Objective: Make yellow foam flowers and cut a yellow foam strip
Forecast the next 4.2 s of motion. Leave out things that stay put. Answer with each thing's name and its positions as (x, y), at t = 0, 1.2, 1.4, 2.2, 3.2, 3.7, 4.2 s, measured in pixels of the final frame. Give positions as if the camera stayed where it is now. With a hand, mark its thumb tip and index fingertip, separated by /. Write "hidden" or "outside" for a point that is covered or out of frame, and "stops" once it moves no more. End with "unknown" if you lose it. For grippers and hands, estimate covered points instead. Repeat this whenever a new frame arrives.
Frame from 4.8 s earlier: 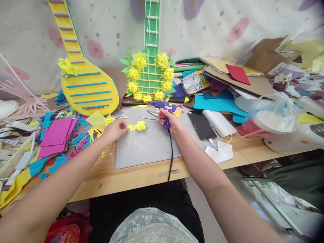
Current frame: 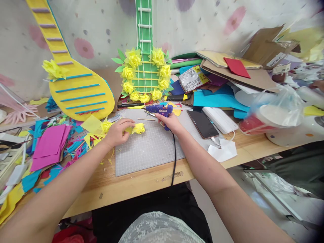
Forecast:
left hand: (126, 131)/(135, 127) (143, 128)/(139, 123) (143, 128)/(139, 124) (140, 130)/(139, 127) (138, 136)/(147, 122) (139, 134)/(137, 112) (127, 135)/(125, 132)

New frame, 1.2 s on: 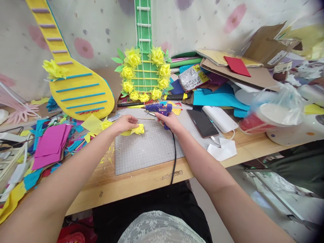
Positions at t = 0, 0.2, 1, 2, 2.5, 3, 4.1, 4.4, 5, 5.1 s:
purple hot glue gun: (160, 109) (160, 109) (160, 109) (160, 109) (162, 108) (163, 108) (154, 117) stops
yellow foam petal: hidden hidden hidden hidden hidden (128, 131) (129, 124) (130, 122) stops
left hand: (143, 128)/(138, 122) (143, 127)/(138, 123) (140, 130)/(138, 126) (138, 136)/(146, 121) (139, 133)/(137, 112) (127, 134)/(125, 131) (132, 125)/(127, 124) (132, 125)/(128, 123) stops
right hand: (154, 113)/(158, 117) (154, 113)/(158, 117) (153, 113)/(157, 118) (154, 110)/(154, 115) (157, 110)/(156, 113) (158, 109)/(157, 114) (151, 123)/(154, 124) (149, 124)/(151, 124) stops

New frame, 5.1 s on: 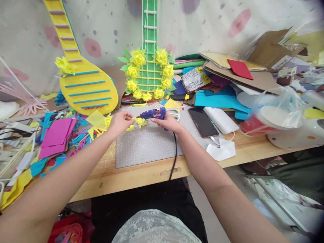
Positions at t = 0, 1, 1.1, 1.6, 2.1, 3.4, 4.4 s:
purple hot glue gun: (155, 115) (156, 114) (160, 109) (167, 104) stops
left hand: (136, 121)/(132, 119) (135, 119)/(131, 118) (135, 118)/(131, 118) (134, 119)/(136, 120) (136, 121)/(138, 122) (143, 121)/(142, 115) (143, 123)/(141, 117)
right hand: (150, 119)/(153, 119) (152, 118)/(157, 121) (155, 114)/(160, 118) (162, 106)/(165, 113) stops

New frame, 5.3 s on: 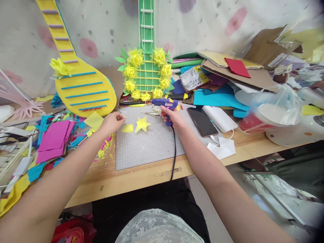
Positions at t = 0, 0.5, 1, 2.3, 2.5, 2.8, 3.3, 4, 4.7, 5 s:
purple hot glue gun: (166, 105) (166, 104) (166, 105) (156, 114) (156, 114) (156, 114) (156, 113) (159, 109) (170, 103) (170, 103)
yellow foam petal: (128, 128) (130, 127) (129, 126) (134, 118) (134, 118) (134, 117) (135, 118) (136, 117) (135, 121) (128, 125)
left hand: (126, 121)/(124, 121) (129, 131)/(126, 131) (128, 128)/(126, 127) (136, 119)/(130, 114) (136, 118)/(130, 114) (136, 118)/(130, 114) (136, 120)/(132, 114) (136, 119)/(132, 113) (135, 122)/(131, 120) (135, 123)/(133, 123)
right hand: (161, 106)/(163, 113) (161, 107)/(164, 114) (160, 107)/(163, 114) (151, 119)/(155, 121) (151, 119)/(155, 121) (151, 119)/(154, 120) (151, 119)/(154, 120) (155, 113)/(158, 118) (165, 102)/(165, 109) (165, 102)/(164, 110)

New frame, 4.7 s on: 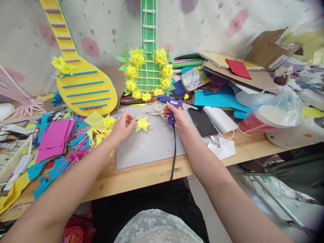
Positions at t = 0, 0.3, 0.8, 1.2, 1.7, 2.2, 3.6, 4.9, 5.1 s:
yellow foam petal: (136, 121) (129, 124) (130, 124) (130, 125) (131, 125) hidden hidden hidden hidden
left hand: (135, 121)/(132, 120) (135, 123)/(134, 122) (136, 123)/(136, 123) (137, 124)/(138, 124) (137, 124)/(138, 125) (139, 121)/(138, 116) (146, 125)/(142, 120) (129, 126)/(125, 123) (128, 125)/(124, 121)

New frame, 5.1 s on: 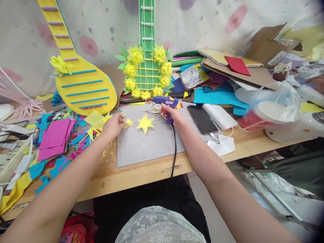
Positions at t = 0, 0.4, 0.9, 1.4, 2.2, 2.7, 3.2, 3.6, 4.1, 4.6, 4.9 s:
purple hot glue gun: (167, 103) (166, 102) (166, 102) (157, 111) (156, 111) (156, 111) (156, 112) (156, 112) (170, 100) stops
yellow foam petal: (129, 123) (129, 123) (129, 120) (134, 116) (135, 117) (136, 118) (134, 116) (134, 115) (136, 114) (134, 114) (134, 116)
left hand: (128, 124)/(124, 120) (130, 125)/(126, 122) (131, 122)/(127, 121) (137, 119)/(133, 120) (138, 119)/(135, 120) (138, 120)/(136, 121) (138, 118)/(135, 120) (139, 117)/(135, 119) (138, 115)/(136, 116) (136, 118)/(130, 113) (139, 122)/(132, 117)
right hand: (161, 104)/(162, 110) (161, 104)/(162, 111) (161, 105)/(161, 111) (153, 116)/(156, 118) (152, 117)/(153, 116) (152, 117)/(153, 116) (152, 118)/(153, 116) (152, 119)/(152, 117) (163, 103)/(165, 108) stops

